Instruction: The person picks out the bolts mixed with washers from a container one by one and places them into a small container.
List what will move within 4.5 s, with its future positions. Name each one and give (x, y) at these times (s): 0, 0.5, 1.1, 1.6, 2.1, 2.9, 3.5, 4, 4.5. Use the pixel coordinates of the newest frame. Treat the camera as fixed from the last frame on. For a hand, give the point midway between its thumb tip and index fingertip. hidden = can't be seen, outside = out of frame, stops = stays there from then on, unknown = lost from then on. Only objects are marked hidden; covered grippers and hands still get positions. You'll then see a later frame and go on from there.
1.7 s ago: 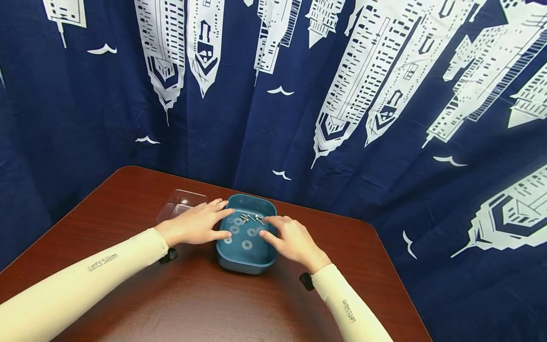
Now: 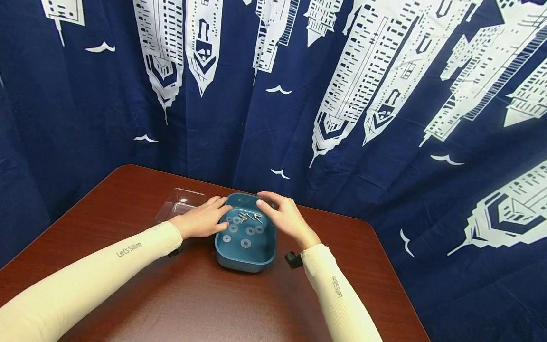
right hand: (263, 199) (261, 188) (254, 193) (253, 204) (252, 208) stops

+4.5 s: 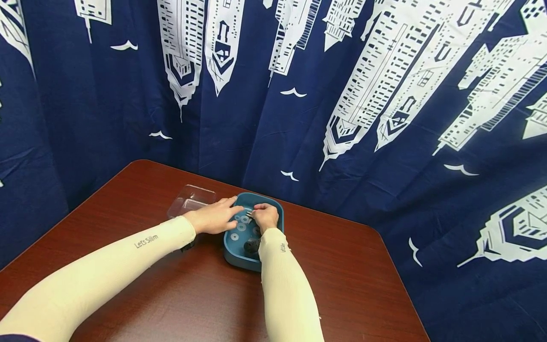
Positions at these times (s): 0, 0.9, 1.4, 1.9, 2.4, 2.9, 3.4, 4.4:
small silver bolt: (251, 213) (253, 212) (253, 211) (253, 206) (255, 203) (255, 199) (247, 192) (226, 188)
right hand: (259, 212) (260, 210) (260, 209) (261, 205) (263, 203) (263, 198) (255, 191) (234, 187)

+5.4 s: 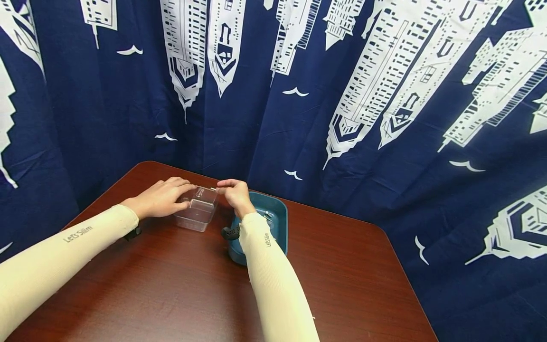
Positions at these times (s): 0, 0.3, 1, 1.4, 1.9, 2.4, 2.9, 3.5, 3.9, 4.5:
small silver bolt: (214, 189) (211, 190) (207, 192) (207, 192) (202, 191) (200, 191) (191, 210) (191, 210) (191, 210) hidden
right hand: (222, 188) (220, 189) (216, 191) (216, 192) (211, 191) (211, 192) (212, 191) (215, 190) (219, 189) (230, 187)

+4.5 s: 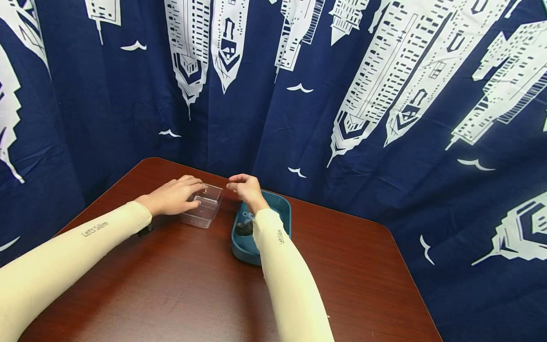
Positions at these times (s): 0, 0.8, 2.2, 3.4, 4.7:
left hand: (209, 195) (228, 196) (253, 207) stops
right hand: (234, 184) (252, 186) (265, 198) (264, 212) (265, 214)

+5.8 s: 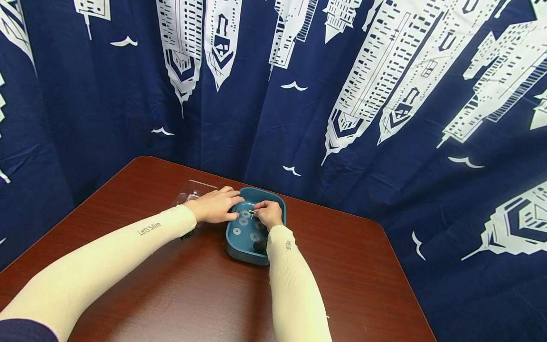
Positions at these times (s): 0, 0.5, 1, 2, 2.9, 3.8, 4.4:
small silver bolt: (251, 212) (252, 211) (253, 209) (254, 202) (254, 195) (248, 188) (240, 189)
left hand: (247, 208) (247, 208) (248, 208) (247, 208) (248, 208) (243, 203) (232, 197)
right hand: (260, 211) (260, 210) (261, 208) (264, 201) (263, 195) (257, 189) (250, 188)

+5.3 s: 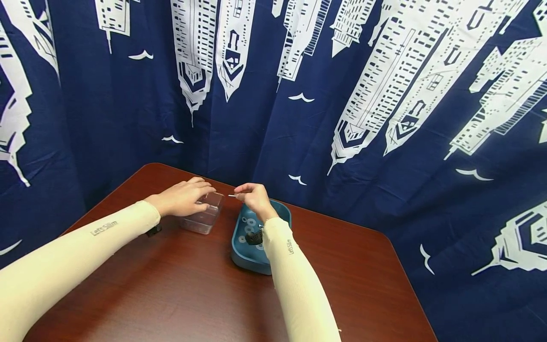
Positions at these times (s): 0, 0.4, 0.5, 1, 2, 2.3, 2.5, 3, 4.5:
small silver bolt: (232, 196) (226, 196) (225, 196) (220, 196) (217, 197) (215, 198) (213, 198) (195, 213) (195, 213)
left hand: (218, 199) (211, 197) (209, 197) (202, 197) (199, 203) stops
right hand: (242, 195) (237, 195) (235, 195) (229, 195) (225, 196) (225, 197) (223, 197) (225, 197) (246, 197)

